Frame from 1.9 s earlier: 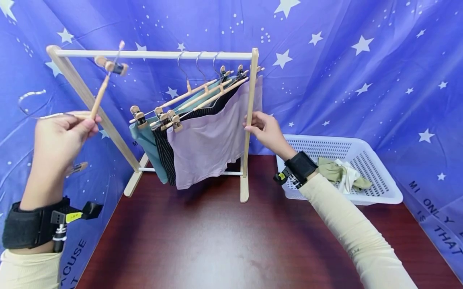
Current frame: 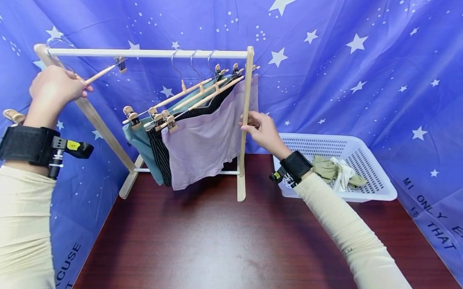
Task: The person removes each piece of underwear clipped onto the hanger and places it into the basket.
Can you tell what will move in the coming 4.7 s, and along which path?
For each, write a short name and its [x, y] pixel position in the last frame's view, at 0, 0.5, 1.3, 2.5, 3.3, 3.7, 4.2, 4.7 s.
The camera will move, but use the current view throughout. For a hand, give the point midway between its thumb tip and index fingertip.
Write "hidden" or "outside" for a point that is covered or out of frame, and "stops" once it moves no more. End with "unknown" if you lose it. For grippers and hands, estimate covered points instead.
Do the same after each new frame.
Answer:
wooden clip hanger: [84, 84] [88, 91] [88, 90] [95, 84] [87, 91] stops
left hand: [90, 91] [95, 98] [96, 96] [90, 64] [188, 74] [214, 84] [222, 84] [225, 89]

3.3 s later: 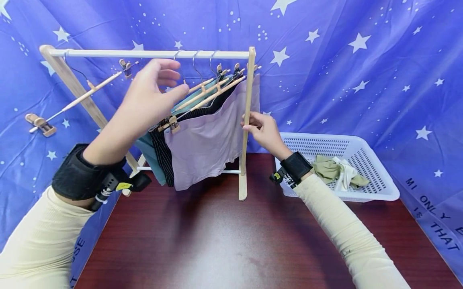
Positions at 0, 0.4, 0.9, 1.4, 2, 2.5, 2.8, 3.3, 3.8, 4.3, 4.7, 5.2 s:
wooden clip hanger: [218, 93] [218, 93] [218, 93] [221, 90] [222, 89] [222, 91] [223, 90] [214, 83] [198, 91] [185, 102] [186, 112] [198, 132]
lilac underwear: [208, 142] [208, 142] [208, 142] [209, 141] [212, 141] [212, 141] [211, 143] [205, 137] [195, 144] [186, 154] [186, 162] [198, 175]
left hand: [190, 74] [215, 84] [223, 84] [227, 89] [231, 97] [232, 94] [231, 94] [224, 87] [207, 95] [194, 106] [196, 117] [209, 135]

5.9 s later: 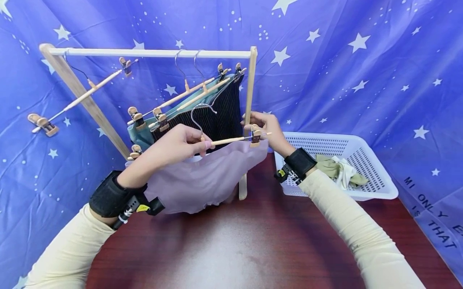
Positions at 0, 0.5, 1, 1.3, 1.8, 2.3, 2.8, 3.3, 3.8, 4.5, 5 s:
wooden clip hanger: [206, 144] [216, 152] [221, 158] [224, 160] [225, 157] [227, 156] [228, 158] [230, 158] stops
lilac underwear: [204, 179] [210, 185] [219, 189] [219, 191] [225, 189] [225, 189] [226, 189] [228, 188] stops
left hand: [215, 148] [223, 157] [228, 163] [232, 164] [234, 160] [235, 161] [237, 163] [239, 164] stops
right hand: [249, 121] [250, 122] [252, 122] [260, 113] [273, 123] [274, 145] [275, 151] [277, 153] stops

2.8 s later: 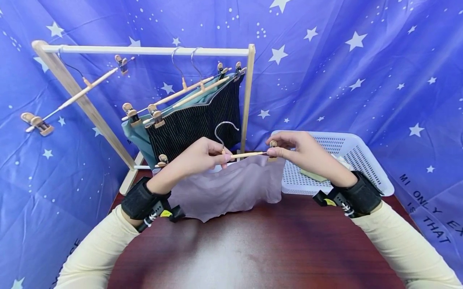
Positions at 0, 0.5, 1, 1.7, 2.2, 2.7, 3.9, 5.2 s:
wooden clip hanger: [226, 157] [228, 157] [229, 158] [230, 157] [231, 157] [233, 158] [235, 164] [239, 168]
lilac underwear: [224, 188] [226, 187] [227, 187] [227, 187] [229, 187] [206, 207] [206, 210] [210, 215]
left hand: [235, 161] [237, 162] [238, 162] [239, 162] [240, 162] [242, 162] [244, 169] [251, 172]
right hand: [273, 150] [275, 151] [277, 150] [278, 151] [279, 150] [280, 149] [285, 151] [283, 125]

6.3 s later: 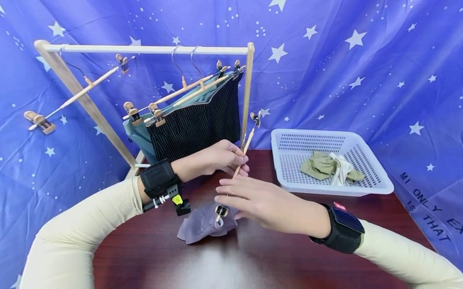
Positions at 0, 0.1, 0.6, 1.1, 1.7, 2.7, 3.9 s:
lilac underwear: [207, 225] [207, 226] [208, 229] [208, 227] [209, 225] [212, 227] [218, 232]

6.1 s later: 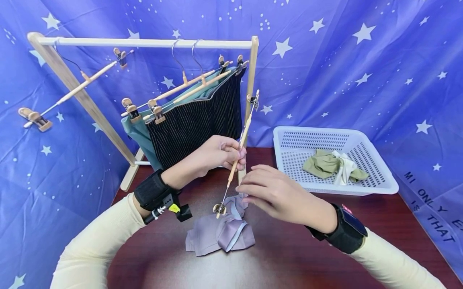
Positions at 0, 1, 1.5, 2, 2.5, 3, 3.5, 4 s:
lilac underwear: [221, 233] [221, 233] [217, 235] [215, 234] [219, 232] [236, 207] [281, 157] [326, 128]
left hand: [250, 157] [248, 163] [250, 163] [252, 165] stops
right hand: [244, 196] [229, 230] [228, 242] [230, 233] [235, 233] [251, 208] [293, 159] [341, 124]

